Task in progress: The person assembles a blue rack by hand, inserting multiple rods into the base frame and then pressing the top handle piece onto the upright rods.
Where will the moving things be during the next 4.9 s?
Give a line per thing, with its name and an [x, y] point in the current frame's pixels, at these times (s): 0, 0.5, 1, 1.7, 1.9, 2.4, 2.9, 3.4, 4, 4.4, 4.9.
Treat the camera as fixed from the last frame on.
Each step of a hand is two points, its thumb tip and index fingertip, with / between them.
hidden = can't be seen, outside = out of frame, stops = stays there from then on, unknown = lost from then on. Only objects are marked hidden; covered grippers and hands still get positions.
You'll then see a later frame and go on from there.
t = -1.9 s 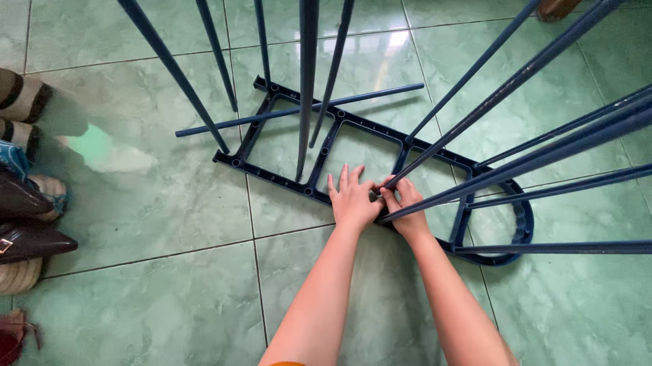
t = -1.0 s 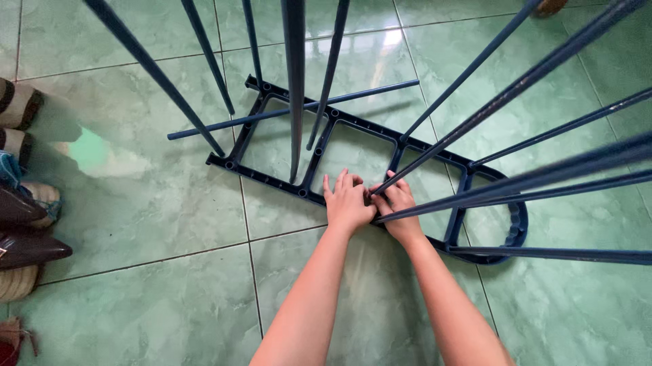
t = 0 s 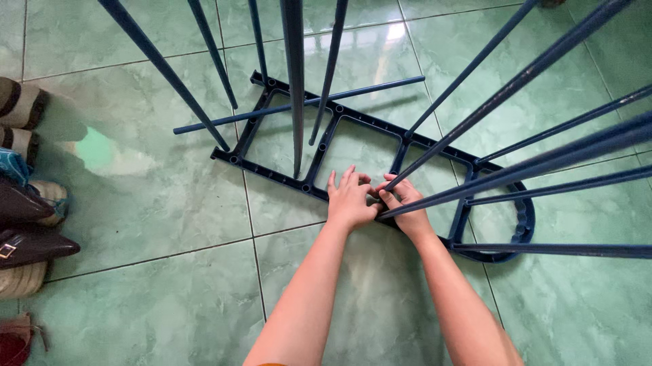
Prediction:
scuffed blue rod: [504, 95] [499, 93] [492, 100] [494, 102] [497, 99] [500, 99] [508, 91] [520, 106] [506, 115] [508, 103] [526, 114]
left hand: [380, 206]/[374, 198] [374, 210]/[373, 202] [374, 210]/[370, 207] [373, 211]/[374, 203] [373, 211]/[374, 205] [374, 212]/[385, 186] [374, 213]/[388, 186] [375, 213]/[388, 186] [376, 212]/[390, 186] [382, 219]/[392, 193] [386, 223]/[397, 194]
right hand: [380, 192]/[380, 188] [380, 193]/[380, 190] [381, 194]/[379, 193] [383, 194]/[381, 193] [386, 192]/[384, 191] [393, 183]/[392, 179] [394, 180]/[399, 176] [397, 180]/[400, 177] [400, 182]/[402, 180] [402, 182]/[403, 181] [410, 183]/[410, 186]

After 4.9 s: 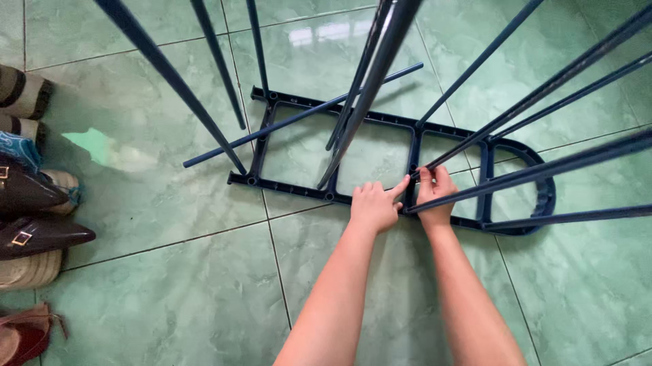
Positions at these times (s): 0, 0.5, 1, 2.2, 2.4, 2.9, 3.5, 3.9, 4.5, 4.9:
blue plastic rack frame: [413, 163] [409, 160] [409, 162] [406, 156] [407, 154] [407, 153] [407, 155] [407, 157] [408, 154] [421, 176]
scuffed blue rod: [538, 94] [516, 101] [515, 106] [498, 116] [495, 118] [497, 122] [496, 102] [503, 77] [498, 86] [545, 76]
right hand: [424, 166]/[423, 169] [427, 161]/[425, 165] [430, 165]/[427, 172] [435, 148]/[427, 174] [439, 147]/[428, 173] [442, 141]/[431, 167] [443, 139]/[431, 166] [442, 134]/[430, 162] [439, 134]/[430, 162] [420, 151]/[414, 176]

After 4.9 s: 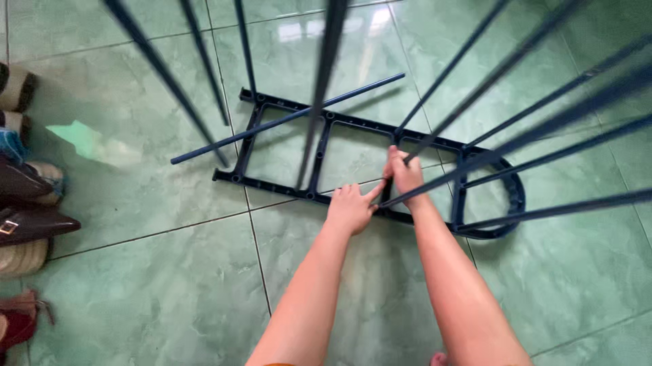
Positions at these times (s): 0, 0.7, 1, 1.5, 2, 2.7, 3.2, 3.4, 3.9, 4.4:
blue plastic rack frame: [389, 168] [412, 242] [412, 242] [412, 242] [439, 258] [439, 245] [446, 249] stops
scuffed blue rod: [487, 83] [500, 127] stops
long blue rod: [517, 141] [517, 141] [517, 141] [517, 141] [445, 130] [445, 142] [464, 138] [464, 141] [456, 145] [458, 145]
left hand: [376, 209]/[385, 183] [359, 263]/[358, 220] [339, 268]/[331, 231] [326, 291]/[320, 266] [365, 239]/[362, 233] [368, 239]/[363, 234] [371, 243]/[365, 239] stops
right hand: [394, 148]/[389, 172] [398, 187]/[394, 177] [399, 187]/[395, 179] [381, 250]/[392, 228] [382, 262]/[378, 247] [384, 252]/[380, 236] [387, 255]/[382, 239] stops

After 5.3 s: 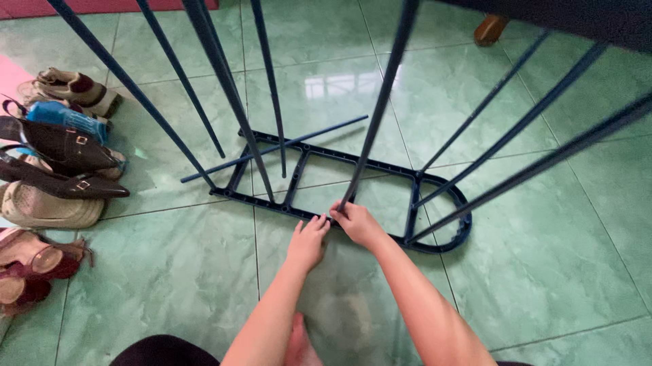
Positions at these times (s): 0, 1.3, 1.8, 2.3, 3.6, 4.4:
scuffed blue rod: [377, 104] [377, 104] [377, 104] [377, 104] [377, 104] [400, 88]
long blue rod: [380, 107] [399, 107] [398, 109] [402, 110] [405, 110] [430, 182]
left hand: [321, 243]/[328, 222] [316, 245]/[327, 224] [317, 244]/[327, 224] [316, 243]/[327, 224] [318, 243]/[328, 224] [346, 208]/[345, 196]
right hand: [334, 214]/[334, 211] [344, 208]/[348, 210] [343, 211]/[347, 212] [343, 211]/[347, 212] [342, 213]/[345, 213] [365, 195]/[365, 190]

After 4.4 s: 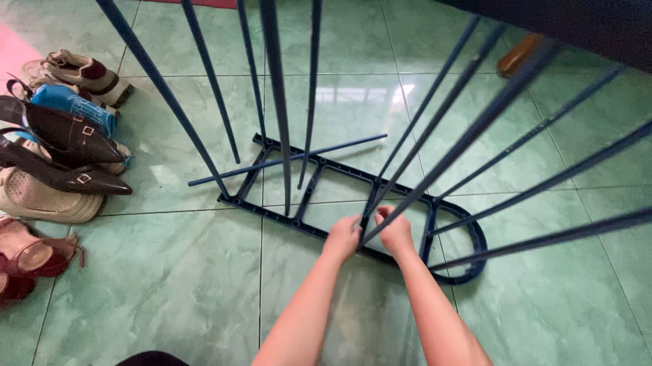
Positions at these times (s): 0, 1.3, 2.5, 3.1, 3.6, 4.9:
blue plastic rack frame: [369, 208] [368, 204] [374, 217] [376, 226] [385, 226] [384, 224]
scuffed blue rod: [440, 116] [423, 156] [446, 159] stops
long blue rod: [280, 109] [280, 109] [280, 109] [280, 109] [280, 109] [394, 164]
left hand: [358, 228]/[358, 216] [363, 226]/[365, 215] [371, 241]/[369, 229] [292, 259]/[287, 236] [304, 283]/[304, 259] [317, 269]/[322, 259]
right hand: [379, 216]/[380, 211] [384, 190]/[378, 212] [385, 253]/[387, 240] [370, 269]/[386, 256] [399, 274]/[405, 256] [323, 259]/[325, 257]

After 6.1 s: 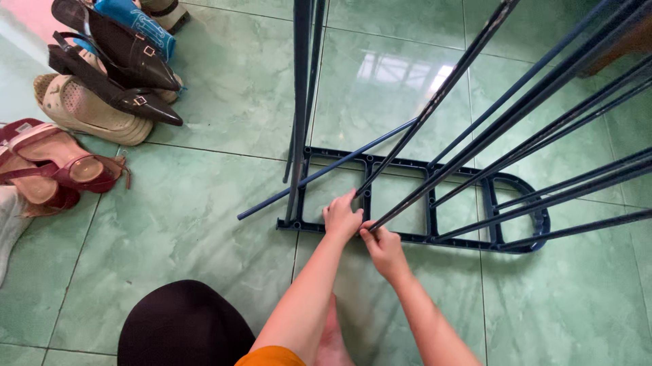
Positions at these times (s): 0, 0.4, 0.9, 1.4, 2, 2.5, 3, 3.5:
long blue rod: [512, 115] [516, 186] [517, 151] stops
blue rod with chipped paint: [436, 100] [436, 100] [466, 99] [476, 85] [490, 81] [474, 76] [483, 78] [482, 71]
right hand: [364, 230]/[364, 227] [372, 237]/[367, 221] [362, 195]/[366, 185] [365, 192]/[366, 189] [368, 196]/[370, 192] [379, 193]/[380, 192] [376, 184]/[377, 182] [376, 183]/[377, 183]

